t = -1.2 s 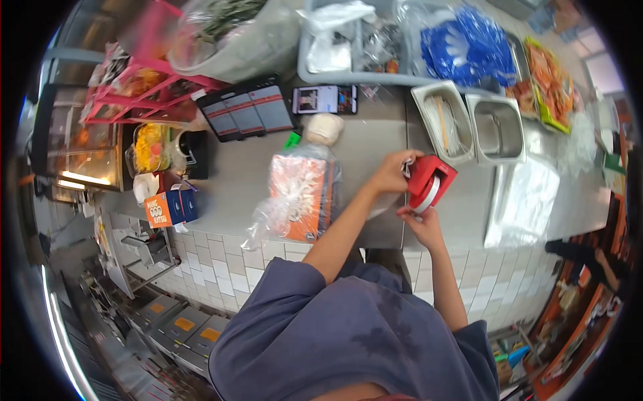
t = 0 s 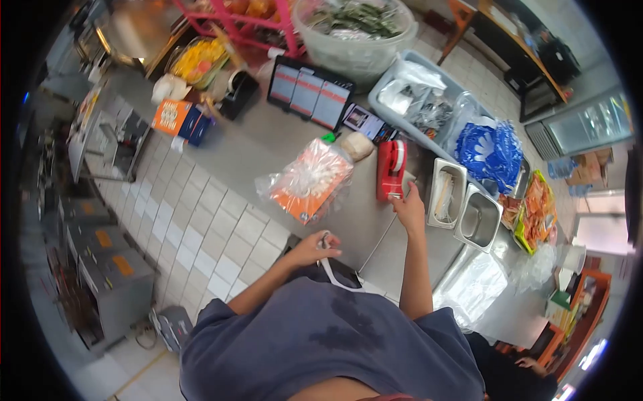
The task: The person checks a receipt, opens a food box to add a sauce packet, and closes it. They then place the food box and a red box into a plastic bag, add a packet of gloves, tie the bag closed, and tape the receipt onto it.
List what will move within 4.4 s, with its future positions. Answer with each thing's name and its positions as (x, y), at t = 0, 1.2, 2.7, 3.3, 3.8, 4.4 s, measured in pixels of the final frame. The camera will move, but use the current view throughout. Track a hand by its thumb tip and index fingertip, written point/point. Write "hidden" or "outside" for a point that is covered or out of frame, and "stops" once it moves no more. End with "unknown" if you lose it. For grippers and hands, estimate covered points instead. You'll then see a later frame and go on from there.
black tape dispenser: (237, 94) (232, 90) (236, 114) (234, 110) (238, 115) (238, 115)
white paper receipt: (334, 275) (174, 181) (275, 207) (275, 207) (275, 207) (275, 216)
left hand: (338, 251)/(335, 243) (188, 171)/(189, 156) (285, 176)/(289, 162) (227, 136)/(239, 133) (240, 151)/(245, 151) (300, 175)/(304, 160)
right hand: (388, 197)/(409, 183) (222, 106)/(248, 96) (326, 225)/(317, 236) (231, 126)/(239, 117) (228, 211)/(230, 207) (327, 227)/(332, 226)

